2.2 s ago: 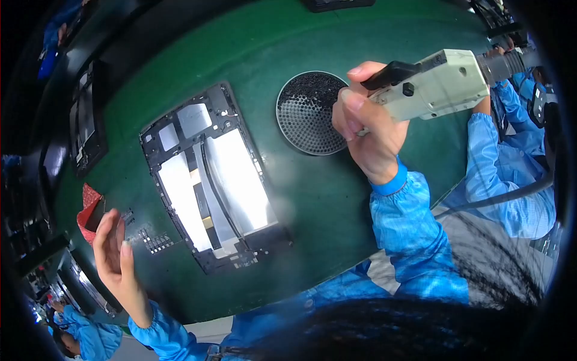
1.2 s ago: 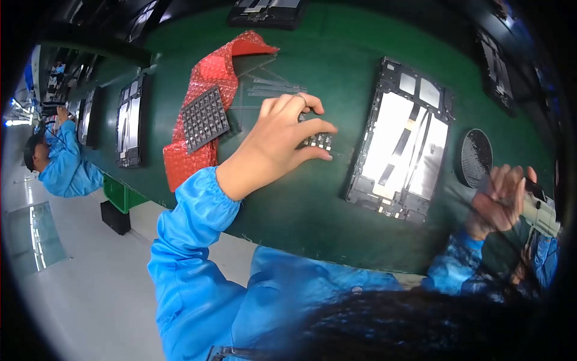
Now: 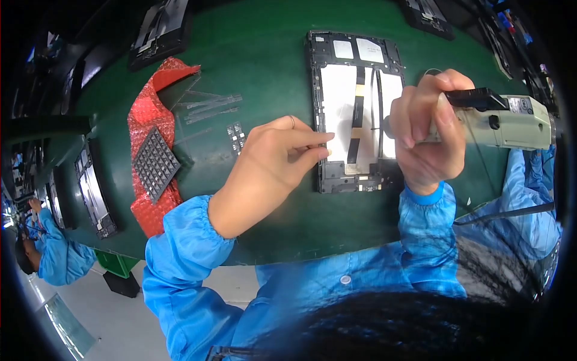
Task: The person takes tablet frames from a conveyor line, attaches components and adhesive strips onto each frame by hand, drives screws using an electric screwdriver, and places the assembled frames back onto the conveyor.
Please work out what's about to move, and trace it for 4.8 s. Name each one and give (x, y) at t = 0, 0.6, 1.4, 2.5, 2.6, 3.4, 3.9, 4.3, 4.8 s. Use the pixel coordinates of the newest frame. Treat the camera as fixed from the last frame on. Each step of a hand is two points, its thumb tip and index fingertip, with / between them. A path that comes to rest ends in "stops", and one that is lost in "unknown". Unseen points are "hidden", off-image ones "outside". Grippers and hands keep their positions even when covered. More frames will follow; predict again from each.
electric screwdriver: (491, 124) (424, 104) (409, 102) (514, 113) (512, 111) (505, 100) (499, 95) (479, 136) (404, 139)
small circuit board component: (328, 144) (329, 152) hidden (327, 157) (325, 158) (329, 155) (326, 153) (324, 151) hidden
left hand: (319, 154)/(324, 137) (323, 152)/(308, 131) (320, 156)/(304, 138) (321, 159)/(312, 129) (318, 160)/(310, 131) (322, 158)/(312, 130) (319, 156)/(308, 128) stops
right hand: (444, 110)/(435, 66) (340, 103)/(347, 79) (313, 113)/(331, 95) (482, 89)/(488, 80) (482, 86)/(487, 79) (470, 78)/(474, 72) (458, 75)/(466, 75) (411, 119)/(428, 89) (334, 131)/(356, 103)

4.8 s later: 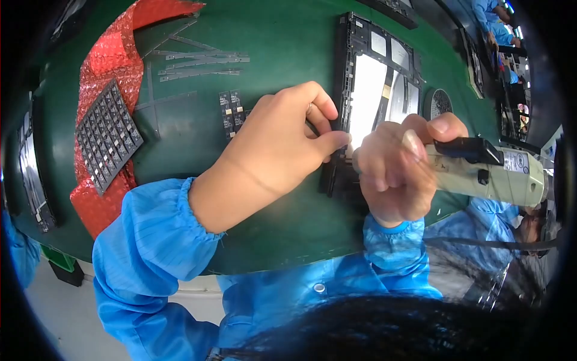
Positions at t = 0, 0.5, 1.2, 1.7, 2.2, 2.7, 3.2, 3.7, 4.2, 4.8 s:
electric screwdriver: (478, 173) (478, 170) (489, 154) (518, 165) (508, 161) (504, 157) (503, 155) (514, 171) (512, 188) (510, 184)
black tablet frame: (377, 104) (377, 104) (383, 96) (445, 69) outside stops
black tablet frame: (392, 9) (392, 9) (392, 9) (392, 9) outside outside outside (369, 106) (371, 111) (371, 111)
left hand: (342, 140)/(327, 122) (339, 139)/(328, 123) (345, 210)/(360, 149) (488, 126)/(461, 89) (405, 9)/outside outside outside (350, 188)/(311, 135) (248, 141)/(246, 84) (255, 107)/(252, 92)
right hand: (399, 138)/(432, 118) (392, 134)/(419, 126) (444, 158)/(448, 129) (506, 149)/(512, 131) (492, 140)/(496, 133) (488, 136)/(491, 131) (485, 135)/(487, 129) (502, 151)/(508, 135) (486, 171)/(491, 138) (485, 168)/(489, 134)

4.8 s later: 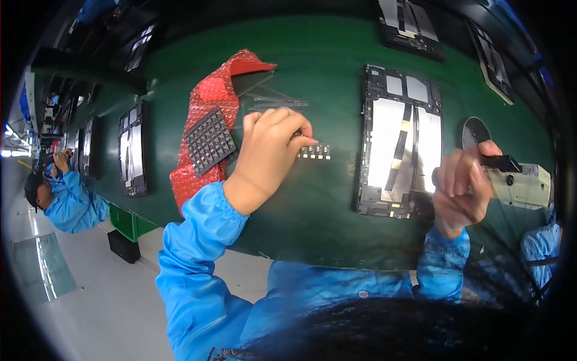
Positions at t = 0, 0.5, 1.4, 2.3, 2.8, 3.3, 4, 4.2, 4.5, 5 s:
electric screwdriver: (512, 183) (496, 175) (473, 173) (464, 161) (446, 150) (441, 142) (431, 132) (533, 176) (538, 187) (534, 177)
small circuit board component: (313, 141) (375, 171) (372, 171) (369, 178) stops
left hand: (305, 135)/(303, 125) (361, 172)/(367, 163) (360, 172)/(365, 163) (361, 177)/(354, 154) (358, 178)/(353, 155) (360, 175)/(354, 153) (367, 175)/(358, 142) (366, 176)/(358, 142) (367, 177)/(358, 140) (366, 177)/(362, 140)
right hand: (480, 170)/(481, 137) (459, 165)/(462, 130) (435, 164)/(439, 126) (406, 143)/(410, 123) (389, 137)/(398, 114) (373, 136)/(386, 126) (357, 145)/(368, 127) (493, 155)/(505, 133) (519, 162)/(526, 154) (513, 156)/(519, 149)

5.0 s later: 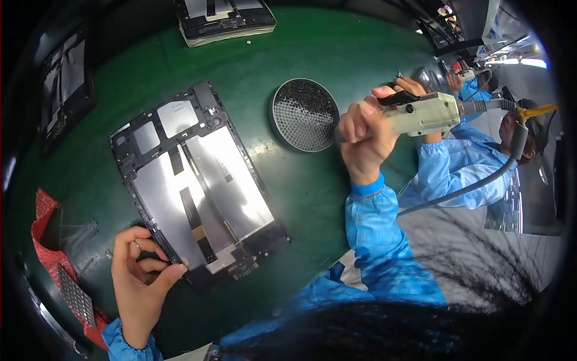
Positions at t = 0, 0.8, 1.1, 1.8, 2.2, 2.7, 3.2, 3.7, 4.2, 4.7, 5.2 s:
electric screwdriver: (417, 115) (271, 341) (197, 337) (195, 329) (198, 322) (219, 291) (476, 144) (456, 124) (418, 104) (411, 101) (403, 104)
black tablet frame: (198, 185) (198, 185) (198, 185) (198, 185) (198, 185) (182, 198) (196, 112) (236, 14) stops
black tablet frame with pale edge: (225, 18) (225, 18) (225, 18) (225, 18) (225, 18) (225, 18) (225, 18) (129, 29) (128, 34) (140, 158) (207, 196)
left hand: (181, 267)/(151, 231) (166, 266)/(148, 241) (167, 264)/(148, 240) (163, 264)/(146, 242) (168, 263)/(149, 243) (210, 302)/(153, 272) (150, 240)/(132, 183) (145, 54)/(122, 14) (80, 60)/(94, 57) (108, 266)/(94, 228) (180, 303)/(149, 282)
right hand: (368, 105)/(375, 88) (203, 299)/(189, 262) (159, 300)/(150, 276) (160, 289)/(154, 277) (144, 308)/(146, 297) (152, 305)/(148, 279) (446, 119)/(449, 92) (406, 106)/(414, 82) (366, 96)/(374, 76) (354, 97)/(361, 77) (349, 100)/(357, 81)

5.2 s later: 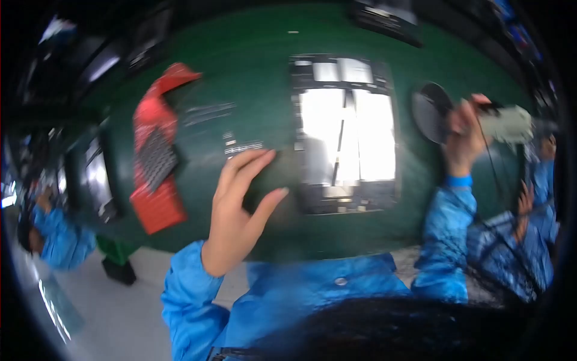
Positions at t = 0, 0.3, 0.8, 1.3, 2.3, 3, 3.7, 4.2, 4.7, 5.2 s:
electric screwdriver: (500, 125) (510, 129) (504, 125) (516, 134) (498, 119) (499, 152) (368, 155) (337, 146) (340, 141) (354, 138)
small circuit board component: hidden hidden (232, 143) (277, 146) (274, 142) (297, 169) (297, 175) (298, 172) hidden hidden
left hand: (277, 191)/(269, 155) (230, 156)/(218, 130) (225, 143)/(221, 135) (269, 151)/(274, 140) (267, 148)/(263, 134) (289, 173)/(290, 164) (292, 175)/(281, 151) stops
right hand: (466, 105)/(474, 95) (478, 106)/(484, 92) (475, 102)/(480, 91) (487, 113)/(491, 95) (463, 101)/(472, 94) (465, 129)/(470, 93) (300, 140)/(316, 100) (279, 145)/(301, 113) (280, 141)/(294, 117) (269, 151)/(276, 143)

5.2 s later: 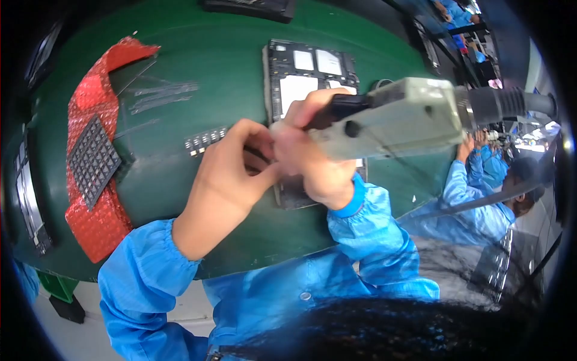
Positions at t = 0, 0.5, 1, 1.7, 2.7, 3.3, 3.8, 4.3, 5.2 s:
electric screwdriver: (383, 122) (434, 107) (457, 115) (455, 118) (400, 153) (394, 147) (395, 158) (380, 137) (450, 123)
black tablet frame with pale edge: (313, 117) (313, 117) (313, 117) (313, 117) (313, 117) (313, 117) (313, 117) (284, 111) outside
left hand: (284, 166)/(266, 144) (281, 164)/(269, 140) (279, 169)/(263, 140) (295, 171)/(282, 141) (278, 165)/(267, 142) (270, 165)/(259, 144) (274, 165)/(263, 145) (267, 224)/(249, 178) unknown
right hand: (279, 134)/(286, 126) (349, 115)/(363, 82) (429, 97)/(434, 91) (429, 101)/(435, 97) (316, 150)/(340, 116) (299, 147)/(326, 119) (302, 152)/(329, 131) (278, 147)/(293, 119) (429, 112)/(432, 90)

